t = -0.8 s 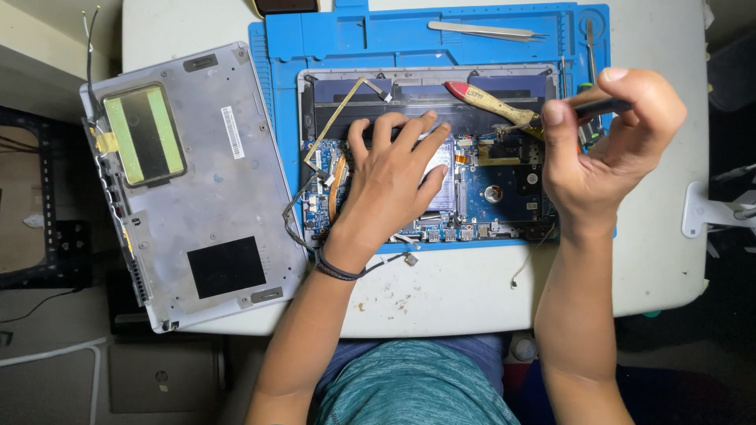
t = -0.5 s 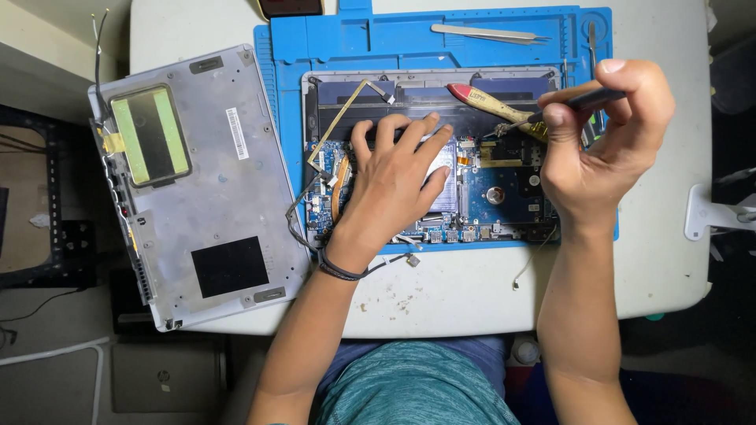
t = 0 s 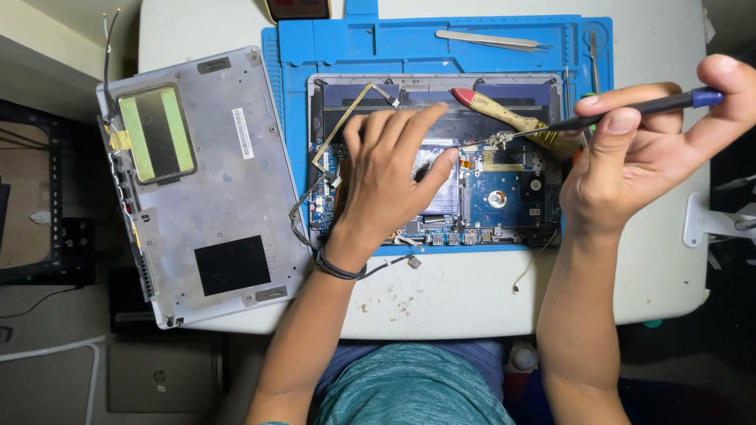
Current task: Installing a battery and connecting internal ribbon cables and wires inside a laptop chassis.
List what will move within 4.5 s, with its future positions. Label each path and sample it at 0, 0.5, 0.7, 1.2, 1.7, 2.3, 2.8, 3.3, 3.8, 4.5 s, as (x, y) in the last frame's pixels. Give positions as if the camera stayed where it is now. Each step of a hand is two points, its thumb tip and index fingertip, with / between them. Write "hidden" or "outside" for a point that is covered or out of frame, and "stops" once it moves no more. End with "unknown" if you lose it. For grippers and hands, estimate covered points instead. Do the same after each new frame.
black precision screwdriver with blue cap: (614, 116) (565, 116) (548, 115) (476, 137) (467, 159) (469, 131) (455, 93) (438, 113) (451, 133) (435, 189)
wooden brush with red tip: (510, 117) (510, 117) (510, 117) (510, 117) (532, 99) (606, 95) (489, 140) (453, 165) (427, 191) (404, 198)
yellowish ribbon cable: (345, 117) (345, 117) (345, 117) (345, 117) (345, 117) (345, 117) (345, 117) (345, 117) (345, 117) (327, 117)
small gold metal connector: (499, 141) (463, 148) (451, 146) (397, 142) (396, 151) (385, 140) (375, 124) (371, 129) (388, 138) hidden
left hand: (454, 150)/(444, 113) (458, 160)/(464, 142) (451, 155)/(456, 145) (390, 153)/(399, 153) (411, 154)/(400, 158) (400, 142)/(407, 154) (392, 124)/(401, 131) (375, 137)/(394, 133) (387, 144)/(408, 143) (304, 129)/(322, 126)
right hand: (623, 108)/(707, 73) (584, 110)/(645, 72) (567, 111)/(620, 77) (577, 106)/(564, 95) (537, 117)/(541, 108) (608, 123)/(594, 115) (499, 155)/(497, 143) (463, 172)/(455, 157) (438, 199)/(426, 183) (424, 214)/(421, 173)

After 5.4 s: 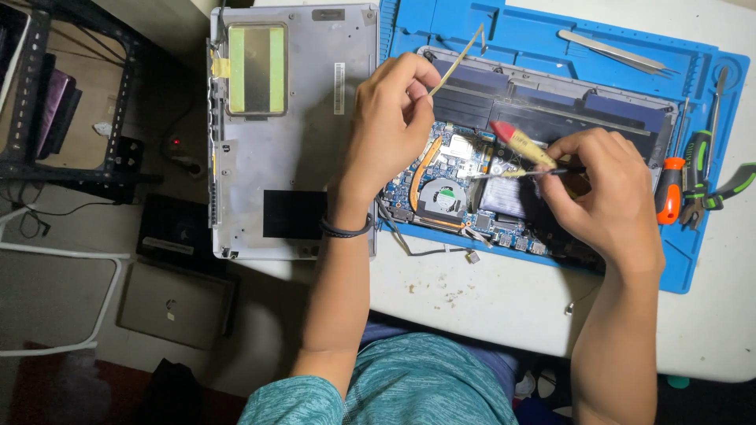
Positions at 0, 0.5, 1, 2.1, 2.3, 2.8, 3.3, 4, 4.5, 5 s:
black precision screwdriver with blue cap: (546, 172) (574, 135) (556, 148) (574, 150) stops
wooden brush with red tip: (537, 155) (572, 123) (556, 140) (568, 145) stops
yellowish ribbon cable: (455, 65) (506, 55) (497, 106) (471, 111) stops
left hand: (416, 98)/(433, 91) (459, 89)/(470, 73) (457, 119)/(474, 112) (474, 236)/(476, 232) (476, 236)/(475, 232) (486, 230)/(472, 233) (484, 225)/(466, 229) (480, 227)/(468, 226) (479, 230)/(469, 224) (479, 229)/(466, 220)
right hand: (550, 173)/(557, 162) (584, 136)/(589, 121) (570, 157)/(574, 135) (500, 238)/(504, 245) (501, 237)/(503, 245) (510, 233)/(504, 231) (501, 238)/(500, 235) (511, 230)/(507, 225) (511, 228)/(508, 224) (496, 244)/(502, 235)

